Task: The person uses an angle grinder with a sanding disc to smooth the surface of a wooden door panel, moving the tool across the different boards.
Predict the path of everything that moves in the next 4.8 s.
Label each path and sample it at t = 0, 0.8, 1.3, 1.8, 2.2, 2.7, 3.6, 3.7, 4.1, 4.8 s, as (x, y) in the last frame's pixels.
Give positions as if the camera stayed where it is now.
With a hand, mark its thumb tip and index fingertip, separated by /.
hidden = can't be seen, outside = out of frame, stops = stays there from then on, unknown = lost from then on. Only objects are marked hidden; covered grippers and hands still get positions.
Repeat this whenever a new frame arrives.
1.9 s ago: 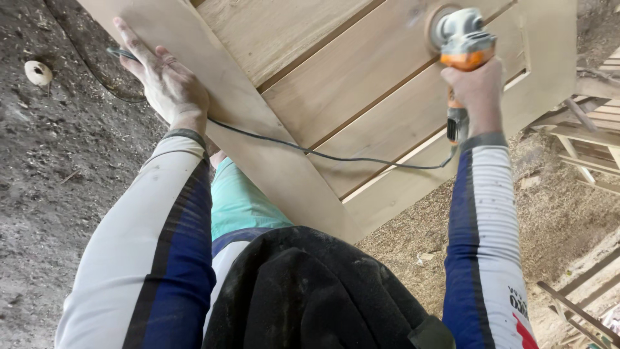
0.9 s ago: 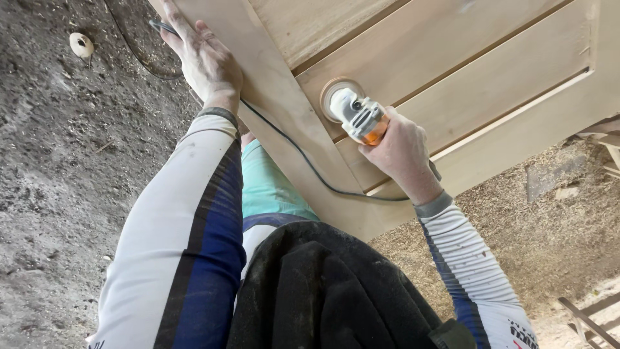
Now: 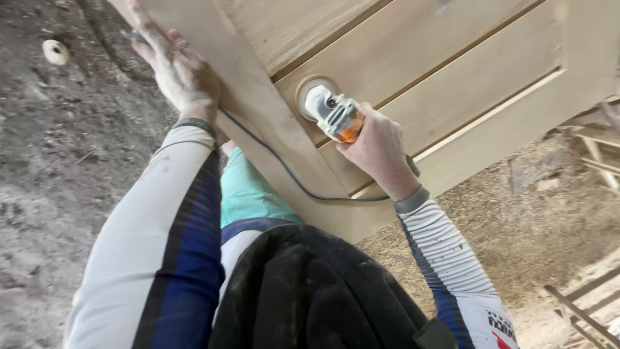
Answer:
orange and grey corded angle grinder: (340, 119) (472, 60) (493, 51) (522, 47) (481, 55) (387, 99) (368, 100) (384, 90) (457, 50) (496, 28)
left hand: (170, 37)/(130, 1) (170, 44)/(134, 16) (173, 46)/(139, 18) (174, 49)/(140, 20) (179, 47)/(142, 18) (167, 45)/(129, 22) (169, 47)/(130, 18) (168, 48)/(129, 19) (169, 51)/(128, 20) (174, 48)/(133, 19)
right hand: (337, 141)/(353, 117) (448, 79)/(466, 62) (470, 69)/(487, 53) (497, 60)/(513, 53) (457, 71)/(472, 60) (373, 119)/(391, 99) (354, 121)/(374, 98) (369, 110)/(390, 87) (436, 73)/(455, 52) (471, 47)/(488, 35)

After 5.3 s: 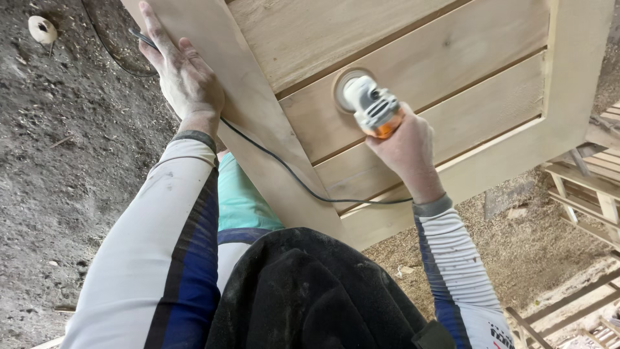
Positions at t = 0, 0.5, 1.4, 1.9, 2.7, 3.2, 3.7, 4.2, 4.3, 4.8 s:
orange and grey corded angle grinder: (380, 115) (470, 77) (396, 140) (421, 145) (416, 105) (382, 111) (370, 115) (326, 108) (323, 104) (297, 47)
left hand: (178, 46)/(141, 11) (179, 45)/(142, 12) (178, 45)/(140, 14) (186, 45)/(153, 9) (187, 39)/(147, 6) (187, 37)/(149, 4) (188, 40)/(148, 10) (193, 41)/(153, 12) (194, 43)/(151, 12) (198, 46)/(155, 14)
right hand: (367, 135)/(386, 113) (447, 94)/(461, 82) (381, 159)/(400, 141) (405, 161)/(426, 143) (397, 122)/(415, 104) (369, 129)/(390, 109) (357, 135)/(379, 117) (315, 131)/(338, 115) (312, 128)/(334, 112) (288, 74)/(312, 50)

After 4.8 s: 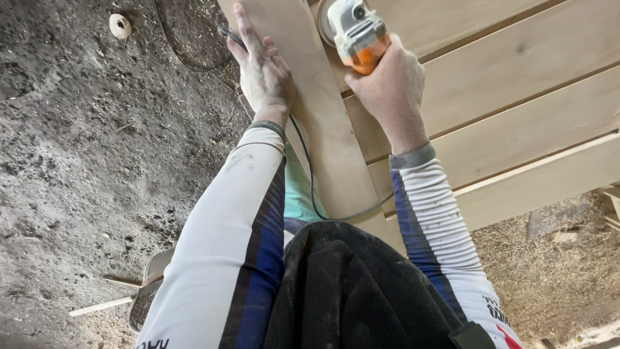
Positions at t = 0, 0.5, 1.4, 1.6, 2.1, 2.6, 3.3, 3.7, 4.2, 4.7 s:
orange and grey corded angle grinder: (361, 46) (359, 45) (383, 142) (378, 144) (463, 119) (547, 86) (458, 74) (396, 104) (474, 88) (574, 50)
left hand: (266, 38)/(234, 5) (271, 46)/(240, 14) outside outside outside outside outside outside outside (233, 2)/outside
right hand: (349, 71)/(376, 50) (346, 72)/(373, 51) (372, 155)/(397, 125) (373, 154)/(392, 131) (443, 134)/(469, 119) (521, 97)/(539, 87) (439, 92)/(473, 74) (383, 126)/(406, 105) (452, 107)/(476, 94) (543, 60)/(568, 61)

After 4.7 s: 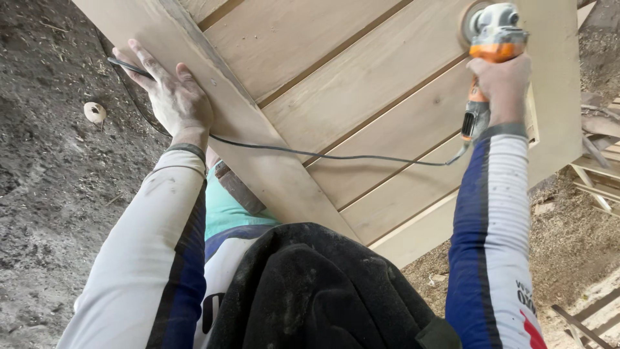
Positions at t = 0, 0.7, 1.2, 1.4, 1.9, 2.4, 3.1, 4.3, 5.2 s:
orange and grey corded angle grinder: (495, 48) (347, 128) (329, 140) (358, 119) (437, 70) (505, 45) (347, 123) (439, 59) (335, 116)
left hand: (178, 69)/(127, 45) (172, 70)/(118, 49) (177, 71)/(126, 50) (176, 75)/(123, 50) (182, 78)/(136, 53) (188, 77)/(139, 51) (186, 70)/(129, 51) (184, 76)/(132, 50) (175, 72)/(119, 53)
right hand: (471, 62)/(494, 59) (335, 148)/(353, 122) (325, 157)/(341, 134) (348, 140)/(369, 119) (418, 88)/(434, 70) (480, 59)/(513, 50) (337, 143)/(356, 124) (418, 77)/(436, 64) (327, 135)/(347, 118)

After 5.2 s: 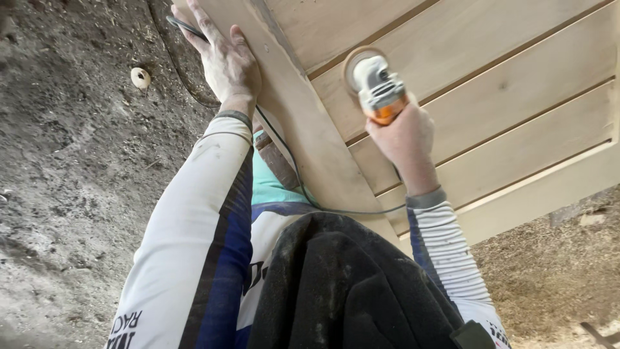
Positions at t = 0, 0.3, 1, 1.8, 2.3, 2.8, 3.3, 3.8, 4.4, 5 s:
orange and grey corded angle grinder: (383, 100) (378, 117) (394, 146) (548, 94) (482, 82) (487, 92) (559, 58) (473, 89) (543, 58) (385, 99)
left hand: (232, 28)/outside (235, 22)/outside (225, 24)/(184, 4) (239, 31)/outside (235, 33)/(196, 3) (238, 34)/(201, 3) (239, 38)/(202, 7) (237, 38)/(201, 7) (242, 32)/(201, 3) (245, 37)/(202, 13)
right hand: (370, 118)/(395, 103) (367, 137)/(389, 109) (381, 164)/(405, 146) (535, 93)/(557, 81) (462, 101)/(485, 88) (463, 108)/(491, 90) (534, 66)/(558, 61) (454, 109)/(479, 83) (519, 64)/(540, 53) (372, 118)/(392, 105)

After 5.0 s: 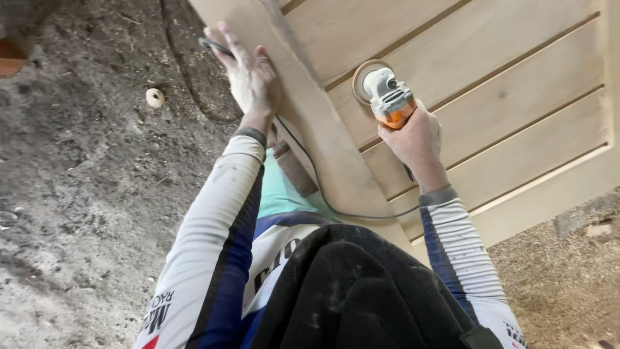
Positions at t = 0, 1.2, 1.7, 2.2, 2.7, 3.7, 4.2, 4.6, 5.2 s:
orange and grey corded angle grinder: (392, 105) (387, 112) (419, 144) (410, 157) (465, 134) (520, 82) (411, 141) (454, 125) (576, 65)
left hand: (258, 50)/(220, 30) outside outside (249, 11)/(187, 16) (253, 10)/(191, 9) (257, 12)/(195, 9) (253, 9)/(188, 7) (250, 16)/(190, 12) (261, 14)/(201, 8)
right hand: (379, 123)/(399, 110) (378, 129)/(402, 115) (403, 160)/(425, 147) (397, 174)/(421, 159) (446, 146)/(465, 135) (497, 99)/(518, 96) (401, 156)/(421, 139) (437, 140)/(460, 125) (551, 72)/(581, 73)

